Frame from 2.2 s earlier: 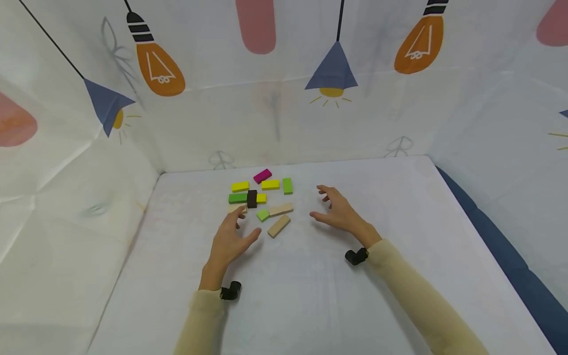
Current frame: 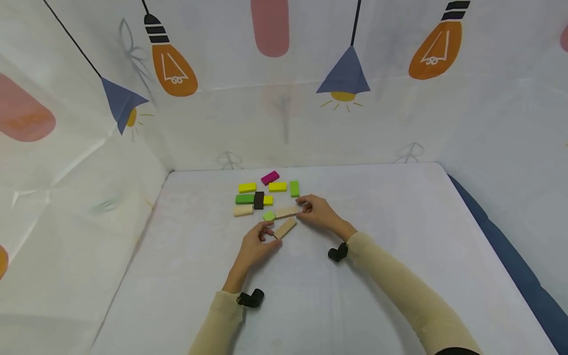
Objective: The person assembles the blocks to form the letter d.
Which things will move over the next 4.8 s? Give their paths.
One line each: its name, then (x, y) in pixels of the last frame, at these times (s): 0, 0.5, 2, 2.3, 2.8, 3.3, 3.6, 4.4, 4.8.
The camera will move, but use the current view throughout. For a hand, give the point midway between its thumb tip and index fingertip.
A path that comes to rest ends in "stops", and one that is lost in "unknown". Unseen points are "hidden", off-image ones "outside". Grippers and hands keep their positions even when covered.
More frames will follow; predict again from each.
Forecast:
long plain wooden block: (288, 211) (286, 212) (311, 219) (322, 224) (337, 231) (342, 235) (341, 237) (338, 243) (338, 245)
long plain wooden block: (285, 228) (285, 227) (286, 228) (286, 226) (288, 223) (284, 224) (284, 223) (291, 220) (294, 221)
right hand: (297, 210) (295, 212) (320, 224) (332, 231) (348, 242) (353, 247) (352, 249) (347, 255) (345, 259)

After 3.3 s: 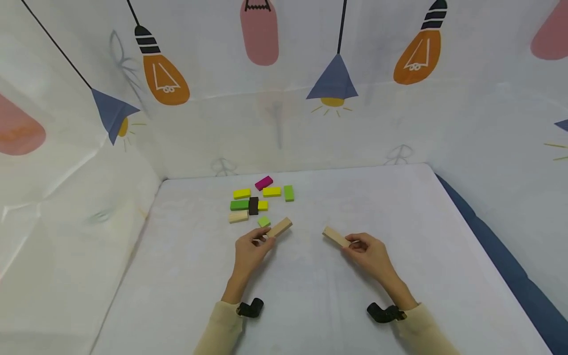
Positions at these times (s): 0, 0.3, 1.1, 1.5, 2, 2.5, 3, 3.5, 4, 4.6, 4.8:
long plain wooden block: (335, 237) (335, 239) (332, 245) (332, 246) (330, 248) (328, 249) stops
long plain wooden block: (279, 228) (279, 227) (286, 224) (289, 224) (286, 226) (287, 227) (291, 221) (294, 217) (304, 215) (315, 217) (316, 218)
left hand: (272, 236) (272, 234) (279, 232) (282, 232) (279, 234) (280, 234) (283, 227) (286, 221) (297, 217) (308, 216) (309, 218)
right hand: (347, 248) (346, 250) (341, 256) (340, 260) (337, 263) (334, 264) (332, 266) (329, 258) stops

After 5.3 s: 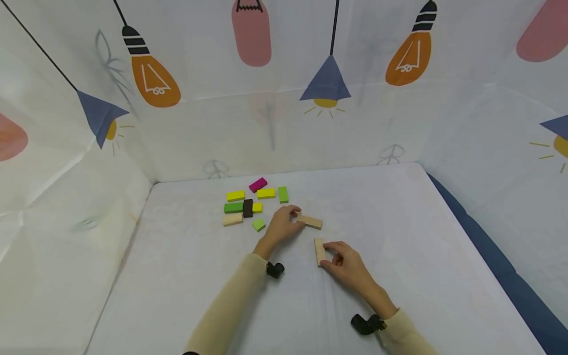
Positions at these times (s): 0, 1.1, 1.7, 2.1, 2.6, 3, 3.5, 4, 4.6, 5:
left hand: (304, 219) (306, 215) (311, 216) (312, 218) (312, 217) (313, 217) (315, 218) (317, 219) stops

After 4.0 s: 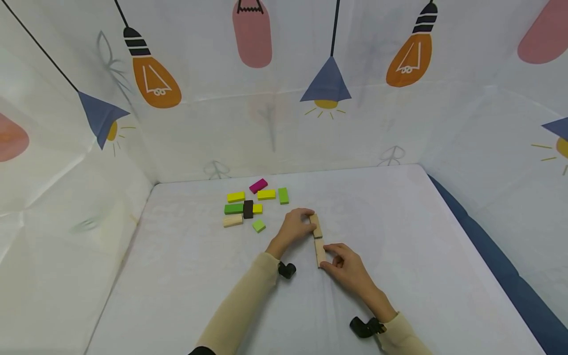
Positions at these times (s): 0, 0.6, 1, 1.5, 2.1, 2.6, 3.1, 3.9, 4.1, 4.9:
left hand: (317, 221) (318, 223) (319, 223) (319, 225) (317, 228) (316, 228) (316, 228) (303, 226) (298, 230) (266, 230)
right hand: (323, 261) (324, 261) (323, 261) (324, 262) (322, 266) (322, 267) (320, 266) (321, 251) stops

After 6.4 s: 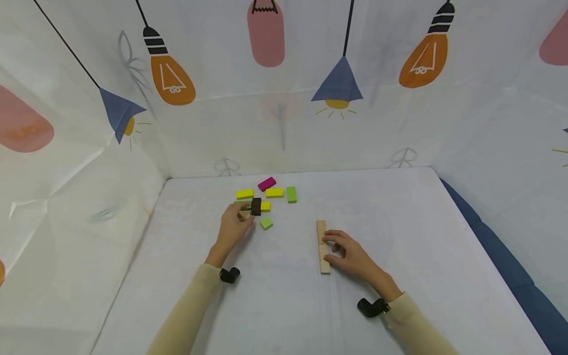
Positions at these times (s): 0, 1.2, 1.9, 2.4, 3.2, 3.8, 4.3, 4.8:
dark brown block: (256, 206) (258, 208) (257, 203) (269, 201) (288, 203) (308, 208) (314, 209) (318, 211)
left hand: (252, 213) (259, 209) (259, 204) (270, 203) (292, 205) (312, 210) (318, 211) (322, 213)

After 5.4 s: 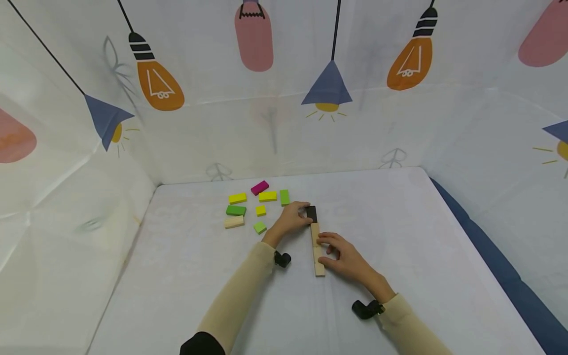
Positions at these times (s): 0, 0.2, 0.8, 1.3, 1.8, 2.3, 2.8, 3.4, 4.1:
left hand: (313, 214) (313, 213) (315, 214) (315, 214) (313, 211) (298, 197) (289, 194) (287, 196) (296, 194)

